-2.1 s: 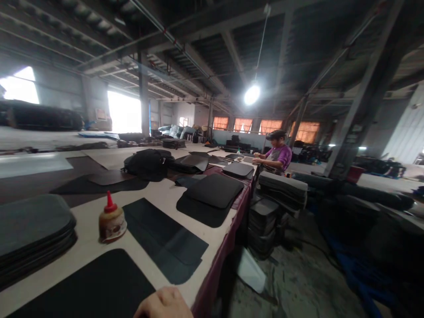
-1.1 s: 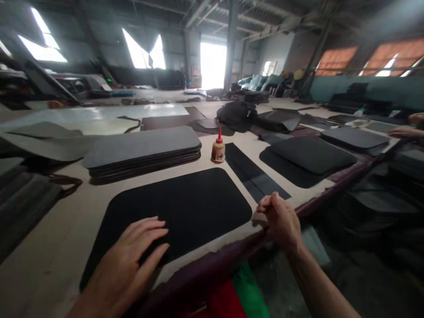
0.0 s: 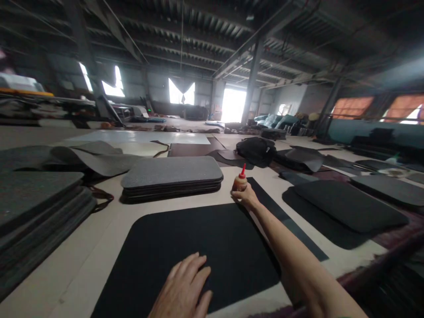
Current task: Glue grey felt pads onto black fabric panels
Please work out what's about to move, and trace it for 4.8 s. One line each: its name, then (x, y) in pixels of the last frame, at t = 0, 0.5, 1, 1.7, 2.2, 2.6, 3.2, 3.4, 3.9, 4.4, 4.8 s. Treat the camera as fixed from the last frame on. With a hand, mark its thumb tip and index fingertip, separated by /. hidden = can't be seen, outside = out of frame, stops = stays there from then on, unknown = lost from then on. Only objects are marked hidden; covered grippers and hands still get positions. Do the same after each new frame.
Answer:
glue bottle with red nozzle: (236, 186) (231, 190) (202, 240) (157, 280) (148, 276) (154, 249) (163, 209) (165, 206) (206, 194) (251, 193) (266, 200)
left hand: (202, 289)/(211, 271) (201, 282)/(208, 270) (215, 301)/(211, 282) (213, 303)/(214, 274) (212, 301)/(213, 274) (212, 300)/(212, 281) (212, 301)/(212, 279) (212, 301)/(213, 278) (209, 298)/(213, 276) (206, 294)/(213, 275) (206, 291)/(212, 274)

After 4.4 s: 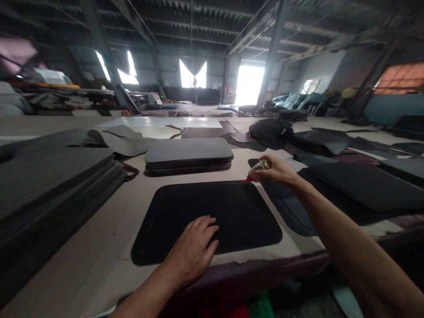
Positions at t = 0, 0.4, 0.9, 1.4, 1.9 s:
glue bottle with red nozzle: (259, 169) (273, 175) (309, 215) (298, 231) (221, 224)
left hand: (214, 241)/(220, 230) (214, 240)/(219, 229) (217, 240)/(219, 229) (208, 234)/(213, 226) (133, 233)/(144, 225)
right hand: (256, 171)/(258, 162) (268, 178)/(271, 168) (304, 223)/(303, 202) (298, 240)/(295, 215) (221, 236)/(218, 210)

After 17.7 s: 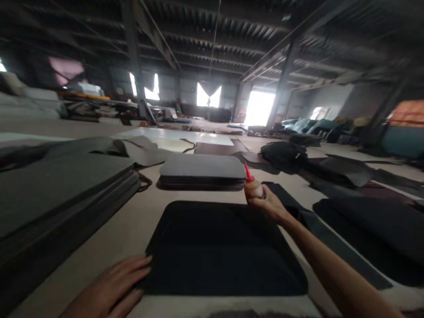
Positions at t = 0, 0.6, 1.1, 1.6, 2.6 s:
glue bottle with red nozzle: (253, 189) (211, 250) (177, 265) (163, 261) (172, 256)
left hand: (137, 296)/(153, 272) (138, 290)/(147, 278) (141, 287)/(145, 261) (142, 288)/(148, 264) (141, 288)/(147, 264)
right hand: (251, 200)/(253, 192) (218, 257)/(220, 236) (187, 265)/(188, 250) (171, 262)/(179, 246) (176, 261)/(186, 247)

